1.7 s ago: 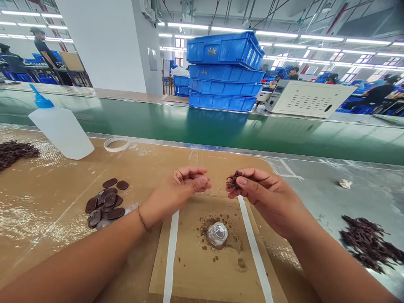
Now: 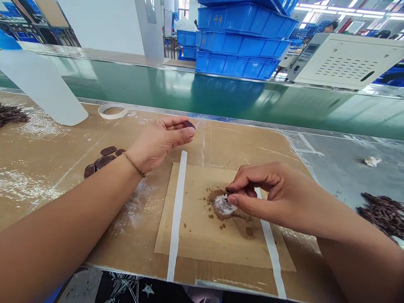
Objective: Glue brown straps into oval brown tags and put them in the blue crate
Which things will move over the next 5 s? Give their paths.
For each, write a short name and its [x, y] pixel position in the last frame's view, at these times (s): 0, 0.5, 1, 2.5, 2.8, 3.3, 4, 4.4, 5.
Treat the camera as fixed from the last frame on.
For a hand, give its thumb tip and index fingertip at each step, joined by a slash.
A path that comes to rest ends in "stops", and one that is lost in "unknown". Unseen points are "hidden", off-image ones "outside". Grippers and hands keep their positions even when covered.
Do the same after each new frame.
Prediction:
oval brown tag: [189, 126] [185, 121] [189, 122] [217, 140] [221, 144] [211, 132] [207, 127] [207, 127] [233, 152]
brown pronged strap piece: [229, 194] [231, 191] [231, 193] [255, 172] [265, 158] [235, 193] [232, 194] [231, 194] [269, 151]
left hand: [195, 131]/[193, 121] [194, 128]/[189, 119] [196, 131]/[193, 116] [220, 152]/[221, 129] [228, 157]/[226, 131] [218, 137]/[213, 123] [215, 133]/[214, 123] [214, 133]/[215, 123] [237, 172]/[239, 140]
right hand: [229, 201]/[232, 205] [230, 197]/[235, 202] [228, 200]/[236, 204] [253, 165]/[250, 170] [260, 154]/[261, 157] [236, 199]/[239, 206] [229, 201]/[236, 207] [229, 200]/[238, 208] [276, 145]/[272, 145]

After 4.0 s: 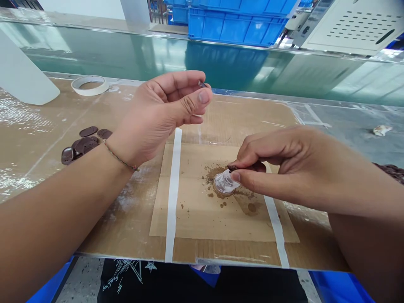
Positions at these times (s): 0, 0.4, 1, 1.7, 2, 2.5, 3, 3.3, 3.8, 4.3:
oval brown tag: [203, 86] [203, 85] [237, 113] [245, 125] [248, 124] [248, 125] [246, 126] [248, 123] [247, 130] [244, 128]
brown pronged strap piece: [234, 169] [233, 169] [289, 104] [299, 95] [281, 108] [269, 120] [266, 119] [264, 117] [257, 121] [255, 120]
left hand: [213, 93]/[211, 79] [211, 92]/[212, 79] [243, 137]/[245, 96] [257, 145]/[251, 108] [262, 144]/[253, 108] [263, 143]/[254, 109] [264, 145]/[250, 110] [262, 141]/[248, 113] [249, 138]/[244, 120] [246, 133]/[237, 125]
right hand: [231, 177]/[239, 183] [231, 176]/[241, 184] [300, 92]/[292, 95] unknown

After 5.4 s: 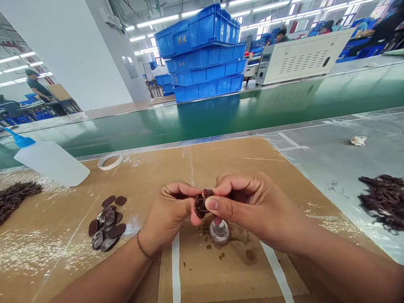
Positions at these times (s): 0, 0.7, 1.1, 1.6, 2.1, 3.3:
oval brown tag: [199, 207] [199, 207] [199, 206] [202, 206] [204, 206] [212, 206]
brown pronged strap piece: [206, 197] [206, 197] [206, 197] [208, 197] [209, 197] [217, 197]
left hand: [208, 199]/[197, 195] [208, 199]/[197, 195] [210, 202]/[198, 196] [211, 201]/[200, 194] [212, 201]/[202, 193] [214, 214]/[211, 194]
right hand: [201, 210]/[216, 216] [202, 210]/[213, 217] [203, 212]/[214, 218] [204, 208]/[217, 216] [204, 208]/[224, 213] [211, 198]/[209, 187]

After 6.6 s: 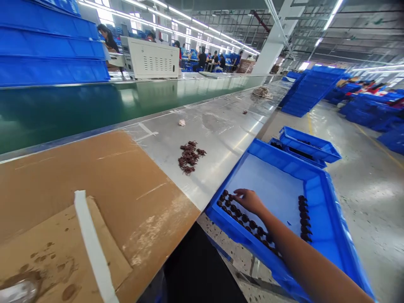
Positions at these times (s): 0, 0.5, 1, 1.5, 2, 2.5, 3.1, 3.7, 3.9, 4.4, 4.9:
brown pronged strap piece: hidden [195, 145] [152, 129] [54, 154] outside outside outside outside outside outside outside
right hand: [233, 195]/[236, 195] [195, 143]/[197, 145] [149, 132]/[153, 131] [23, 161]/[57, 156] outside outside outside outside outside outside outside

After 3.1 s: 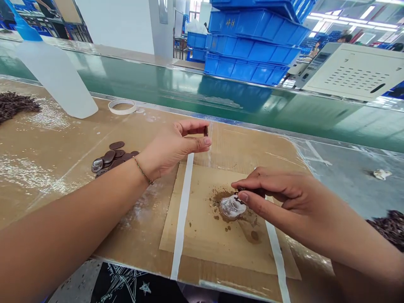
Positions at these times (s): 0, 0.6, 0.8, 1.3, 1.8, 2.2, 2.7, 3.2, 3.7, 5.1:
oval brown tag: [206, 131] [205, 130] [206, 129] [206, 129] [221, 134] [245, 159] [249, 168] [245, 159] [248, 165] [250, 171]
brown pronged strap piece: [241, 195] [239, 196] [239, 199] [237, 200] [266, 180] [283, 166] [273, 167] [278, 164] [270, 167] [262, 168]
left hand: [215, 142]/[213, 126] [214, 137]/[213, 126] [215, 137]/[214, 127] [215, 135]/[213, 125] [231, 145]/[227, 124] [254, 175]/[251, 146] [259, 185]/[256, 157] [252, 175]/[252, 146] [256, 179]/[253, 153] [256, 178]/[251, 163]
right hand: [239, 194]/[230, 194] [237, 195]/[230, 196] [238, 196]/[230, 199] [234, 199]/[225, 199] [267, 168]/[253, 167] [287, 159]/[277, 154] [272, 166]/[264, 154] [278, 161]/[274, 156] [267, 165]/[262, 155] [263, 165]/[248, 171]

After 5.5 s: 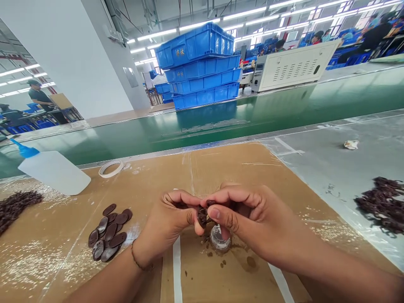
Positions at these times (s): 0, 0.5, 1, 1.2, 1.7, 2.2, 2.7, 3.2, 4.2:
right hand: [202, 211]/[194, 218] [204, 208]/[195, 221] [204, 207]/[195, 223] [204, 206]/[196, 223] [203, 206]/[199, 224] [203, 208]/[199, 224] [202, 206]/[198, 222] [203, 206]/[197, 221] [203, 206]/[196, 219]

